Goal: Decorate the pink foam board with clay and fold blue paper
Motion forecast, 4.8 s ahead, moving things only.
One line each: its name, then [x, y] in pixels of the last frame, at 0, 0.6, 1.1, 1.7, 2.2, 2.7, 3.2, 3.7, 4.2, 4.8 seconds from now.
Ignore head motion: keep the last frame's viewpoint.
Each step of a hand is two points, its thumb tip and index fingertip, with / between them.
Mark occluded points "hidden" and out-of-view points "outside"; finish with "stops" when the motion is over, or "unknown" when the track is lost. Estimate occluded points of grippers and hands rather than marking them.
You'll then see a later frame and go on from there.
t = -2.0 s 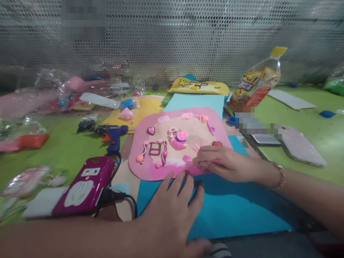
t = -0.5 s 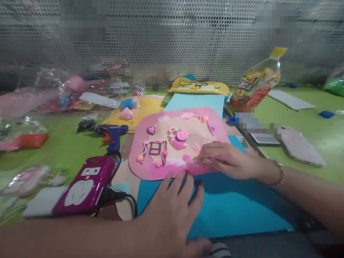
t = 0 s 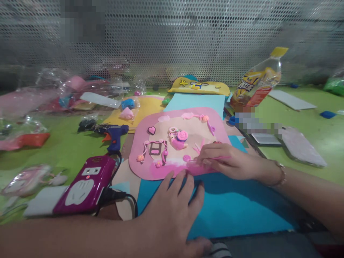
pink foam board with clay decorations: [180, 143] [180, 143] [180, 143] [179, 150] [181, 156] [181, 157] [181, 160] stops
thin pink sculpting tool: [209, 160] [203, 171] [203, 172] [236, 117] [237, 113] [224, 125] [225, 125] [226, 126] [225, 125] [222, 134]
left hand: [212, 244]/[203, 187] [213, 246]/[203, 186] [211, 246]/[203, 186] [206, 249]/[205, 193] outside/[213, 202] [214, 255]/[210, 203] outside/[210, 209] outside/[209, 209] outside/[211, 208] [215, 254]/[211, 207]
right hand: [207, 161]/[200, 168] [203, 173]/[184, 170] [203, 176]/[184, 169] [226, 116]/[220, 134] [224, 113]/[222, 126] [219, 122]/[219, 126] [218, 127]/[218, 127] [223, 128]/[217, 125] [222, 129]/[217, 127] [215, 133]/[203, 129]

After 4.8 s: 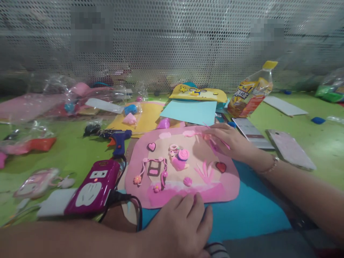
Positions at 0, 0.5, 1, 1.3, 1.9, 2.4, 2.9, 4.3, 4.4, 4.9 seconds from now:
thin pink sculpting tool: [219, 139] [213, 141] [213, 140] [217, 139] [215, 148] [218, 138] [216, 147] [216, 148] [217, 147] [219, 143]
right hand: [213, 138]/[203, 134] [209, 141]/[199, 138] [209, 141]/[200, 137] [213, 143]/[201, 136] [212, 147]/[198, 142] [213, 139]/[204, 136] [211, 146]/[199, 143] [210, 147]/[199, 144] [211, 146]/[198, 144] [213, 146]/[201, 142]

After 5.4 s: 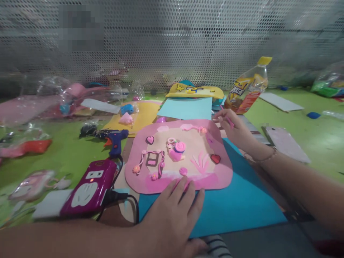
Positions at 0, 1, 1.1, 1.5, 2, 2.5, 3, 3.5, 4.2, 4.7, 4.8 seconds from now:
pink foam board with clay decorations: [178, 154] [181, 154] [181, 153] [185, 145] stops
thin pink sculpting tool: [228, 120] [226, 128] [226, 128] [227, 123] [226, 116] [211, 133] [208, 134] [207, 141] [210, 147] [211, 150] [210, 151]
left hand: [204, 247]/[204, 192] [206, 247]/[204, 193] [206, 245]/[204, 193] [210, 244]/[206, 195] [211, 245]/[208, 194] [212, 246]/[209, 195] [211, 247]/[208, 195] [211, 244]/[209, 195] stops
right hand: [218, 118]/[214, 120] [210, 130]/[212, 133] [211, 128]/[212, 133] [215, 122]/[213, 123] [218, 123]/[214, 115] [213, 142]/[198, 131] [213, 145]/[195, 137] [211, 143]/[198, 145] [208, 149]/[196, 150] [204, 151]/[193, 153] [203, 152]/[191, 152]

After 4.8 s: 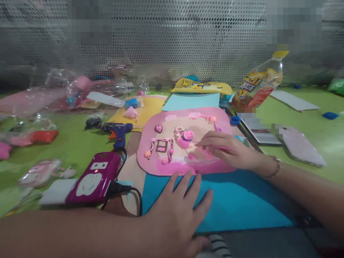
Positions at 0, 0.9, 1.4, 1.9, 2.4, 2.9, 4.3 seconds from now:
thin pink sculpting tool: [217, 147] [218, 144] [217, 146] [214, 155] [206, 138] [214, 153] [209, 169]
left hand: [215, 242]/[213, 192] [203, 188]/[190, 163] [200, 185]/[190, 158] stops
right hand: [209, 148]/[196, 148] [208, 147]/[202, 152] [206, 147]/[199, 152] [206, 156]/[195, 158] [206, 150]/[206, 154] [210, 158]/[202, 160] [205, 179]/[198, 170]

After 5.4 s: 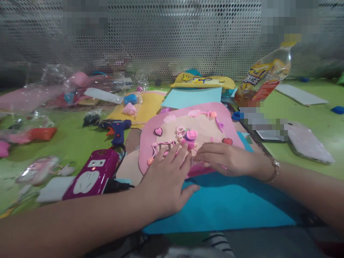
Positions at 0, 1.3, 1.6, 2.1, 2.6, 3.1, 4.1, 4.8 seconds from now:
thin pink sculpting tool: [207, 162] [209, 161] [208, 160] [207, 151] [203, 146] [202, 145] [203, 140] [204, 139]
right hand: [206, 162]/[194, 163] [208, 163]/[194, 163] [208, 161]/[196, 162] [211, 153]/[201, 159] [211, 139]/[201, 148] [211, 138]/[202, 148] [208, 131]/[200, 143] [210, 129]/[202, 140]

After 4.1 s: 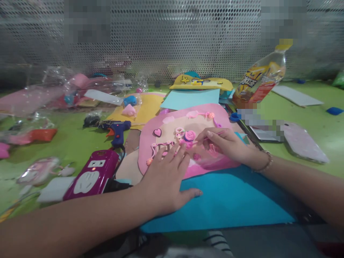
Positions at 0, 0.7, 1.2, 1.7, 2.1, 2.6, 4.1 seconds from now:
thin pink sculpting tool: [201, 140] [202, 139] [206, 139] [203, 146] [202, 149] [206, 145] [202, 126]
right hand: [206, 132]/[199, 144] [208, 130]/[200, 140] [212, 125]/[207, 139] [207, 139]/[203, 151] [204, 143]/[203, 154] [211, 143]/[207, 153] [208, 143]/[189, 139]

